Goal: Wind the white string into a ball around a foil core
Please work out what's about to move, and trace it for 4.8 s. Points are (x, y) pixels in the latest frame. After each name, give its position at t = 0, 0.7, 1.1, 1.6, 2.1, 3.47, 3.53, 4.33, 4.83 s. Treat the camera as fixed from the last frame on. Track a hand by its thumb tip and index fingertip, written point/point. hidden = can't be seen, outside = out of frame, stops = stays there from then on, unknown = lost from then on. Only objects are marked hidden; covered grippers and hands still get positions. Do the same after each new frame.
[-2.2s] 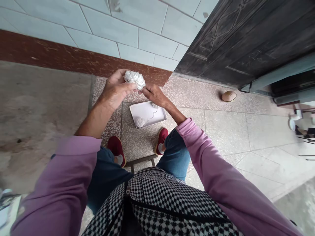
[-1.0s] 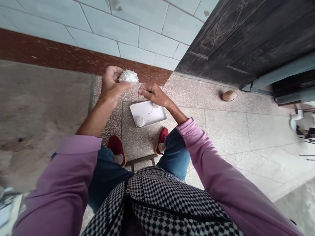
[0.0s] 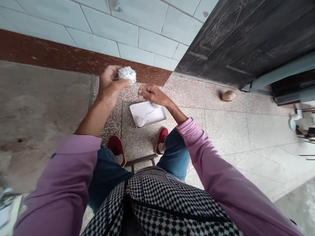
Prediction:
large white string ball: (127, 75) (141, 89) (135, 85) (130, 88) (122, 69) (144, 72) (146, 71) (139, 89) (139, 87)
left hand: (136, 81)/(123, 71) (142, 96)/(139, 84) (130, 89)/(135, 78) (122, 92)/(131, 80) (123, 76)/(118, 67) (144, 87)/(139, 91) (145, 88)/(141, 92) (135, 84)/(129, 85) (139, 80)/(131, 82)
right hand: (126, 88)/(141, 97) (134, 67)/(148, 86) (137, 68)/(145, 80) (137, 73)/(147, 89) (138, 77)/(139, 73) (131, 76)/(131, 76) (131, 79)/(131, 77) (136, 97)/(135, 87) (133, 86)/(129, 82)

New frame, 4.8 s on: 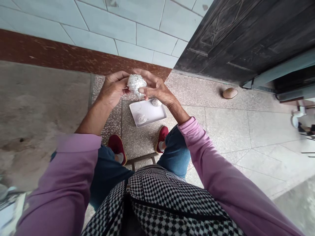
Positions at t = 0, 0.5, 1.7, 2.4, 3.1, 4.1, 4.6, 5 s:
large white string ball: (137, 85) (148, 71) (140, 88) (145, 72) (141, 98) (170, 54) (157, 64) (152, 64)
left hand: (137, 77)/(129, 80) (144, 91)/(140, 95) (139, 80)/(128, 83) (146, 89)/(140, 92) (143, 95)/(135, 93) (176, 106)/(185, 88) (212, 137)/(240, 152) unknown
right hand: (131, 84)/(127, 80) (136, 84)/(135, 69) (136, 95)/(133, 80) (130, 88)/(125, 77) (142, 106)/(137, 97) (168, 59)/(172, 37) (154, 65)/(157, 55) (149, 69)/(150, 57)

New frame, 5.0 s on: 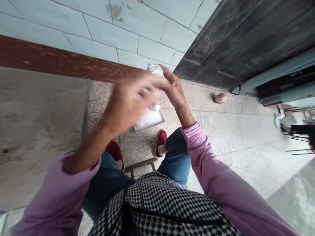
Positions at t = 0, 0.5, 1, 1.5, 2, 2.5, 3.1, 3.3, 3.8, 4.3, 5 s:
large white string ball: (155, 72) (147, 81) (150, 85) (149, 84) (151, 83) (145, 102) (156, 80) (151, 91) (145, 101) (151, 85) (144, 101)
right hand: (154, 77)/(152, 66) (144, 79)/(140, 73) (145, 92)/(145, 79) (145, 88)/(147, 82) (147, 92)/(145, 80) (147, 106)/(141, 97) (155, 86)/(154, 74) (152, 97)/(147, 89) (148, 105)/(140, 89) (148, 92)/(145, 79) (147, 106)/(139, 94)

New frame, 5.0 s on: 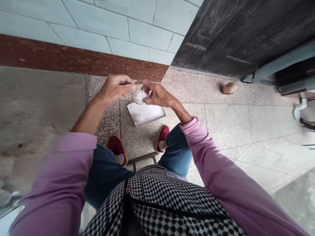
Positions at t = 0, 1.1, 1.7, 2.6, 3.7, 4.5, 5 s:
large white string ball: (140, 96) (141, 97) (146, 74) (141, 87) (141, 83) (142, 101) (142, 93)
left hand: (140, 88)/(132, 88) (138, 90)/(135, 90) (146, 92)/(143, 96) (140, 84)/(135, 87) (141, 83)/(133, 85) (139, 94)/(135, 94) (142, 85)/(135, 86)
right hand: (142, 101)/(134, 88) (143, 101)/(138, 94) (141, 78)/(140, 70) (144, 89)/(136, 74) (145, 86)/(135, 72) (142, 99)/(139, 98) (145, 95)/(136, 89)

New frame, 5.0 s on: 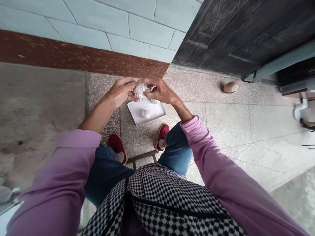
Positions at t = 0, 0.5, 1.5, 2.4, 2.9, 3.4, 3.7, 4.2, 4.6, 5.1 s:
large white string ball: (142, 91) (141, 81) (142, 74) (134, 97) (144, 74) (142, 93) (138, 96) (143, 74) (146, 88) (142, 99)
left hand: (142, 83)/(135, 84) (141, 75)/(128, 79) (139, 81)/(135, 84) (138, 87)/(133, 87) (142, 81)/(136, 87) (137, 88)/(134, 89) (143, 85)/(133, 87) (144, 88)/(139, 90) (138, 86)/(138, 90) (146, 88)/(135, 89)
right hand: (145, 93)/(136, 87) (136, 90)/(134, 72) (140, 82)/(138, 62) (138, 103)/(127, 76) (139, 79)/(141, 64) (145, 98)/(137, 89) (142, 102)/(132, 87) (136, 78)/(141, 69) (143, 95)/(141, 88) (142, 105)/(134, 89)

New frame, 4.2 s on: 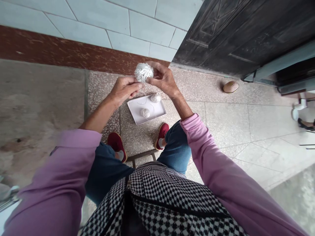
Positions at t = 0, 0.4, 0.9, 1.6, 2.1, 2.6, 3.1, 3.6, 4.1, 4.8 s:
large white string ball: (144, 73) (146, 87) (142, 97) (145, 73) (144, 95) (140, 100) (141, 84) (147, 86) (140, 89) (146, 84)
left hand: (145, 87)/(139, 89) (139, 85)/(138, 88) (146, 87)/(136, 88) (146, 86)/(141, 88) (143, 90)/(137, 92) (148, 87)/(136, 88) (145, 81)/(135, 85) (138, 87)/(138, 89) (145, 81)/(134, 83) (139, 86)/(136, 87)
right hand: (136, 76)/(141, 68) (143, 94)/(141, 87) (142, 103)/(134, 88) (140, 77)/(142, 64) (149, 99)/(138, 87) (143, 104)/(131, 86) (139, 85)/(134, 71) (149, 93)/(138, 80) (143, 94)/(135, 76) (147, 91)/(141, 82)

